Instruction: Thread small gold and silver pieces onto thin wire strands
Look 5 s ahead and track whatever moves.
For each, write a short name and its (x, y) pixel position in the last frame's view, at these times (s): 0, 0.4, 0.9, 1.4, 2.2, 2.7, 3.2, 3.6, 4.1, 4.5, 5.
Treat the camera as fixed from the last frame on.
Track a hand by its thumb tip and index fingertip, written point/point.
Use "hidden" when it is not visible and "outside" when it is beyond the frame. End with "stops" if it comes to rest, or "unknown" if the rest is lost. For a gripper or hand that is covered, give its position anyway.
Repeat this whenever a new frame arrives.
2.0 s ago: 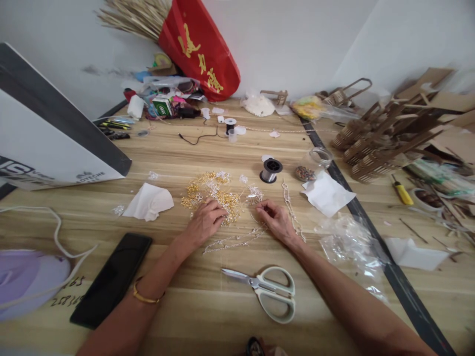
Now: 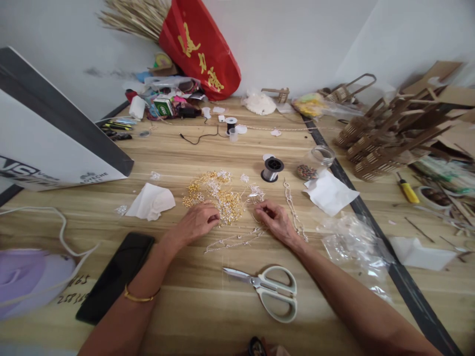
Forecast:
left hand: (219, 219)/(217, 224) (224, 220)/(223, 223) (226, 219)/(226, 223) (226, 218)/(226, 221) (224, 214)/(226, 216) (223, 215)/(227, 219) (227, 217)/(228, 220) (228, 216)/(229, 219) (226, 217)/(226, 221) (228, 217)/(229, 221) (229, 218)/(230, 222)

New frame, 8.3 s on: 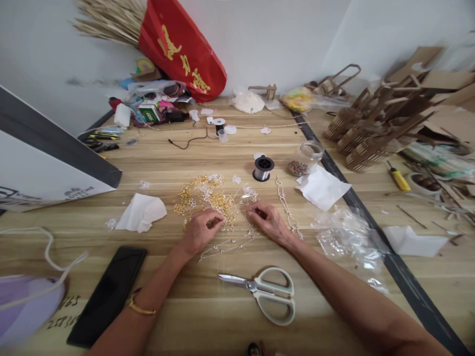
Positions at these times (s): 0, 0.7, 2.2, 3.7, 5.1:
left hand: (222, 220)/(224, 221) (219, 216)/(221, 218) (232, 231)/(226, 203) (235, 249)/(231, 215) (220, 217)/(224, 212)

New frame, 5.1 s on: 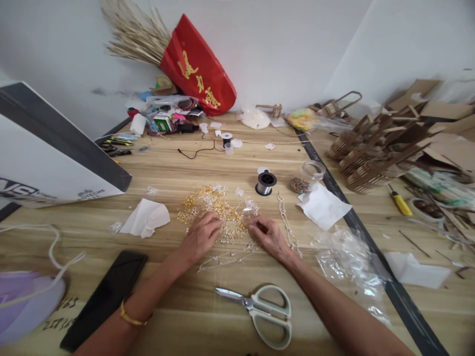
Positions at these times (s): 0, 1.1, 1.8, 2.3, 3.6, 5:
left hand: (221, 229)/(226, 224) (225, 216)/(225, 220) (239, 235)/(239, 233) (238, 237)/(238, 235) (239, 238)/(238, 236) (240, 240)/(239, 239)
right hand: (251, 227)/(248, 229) (251, 227)/(248, 229) (247, 236)/(244, 239) (247, 240)/(245, 243) (246, 241)/(244, 244) (243, 238)/(240, 240)

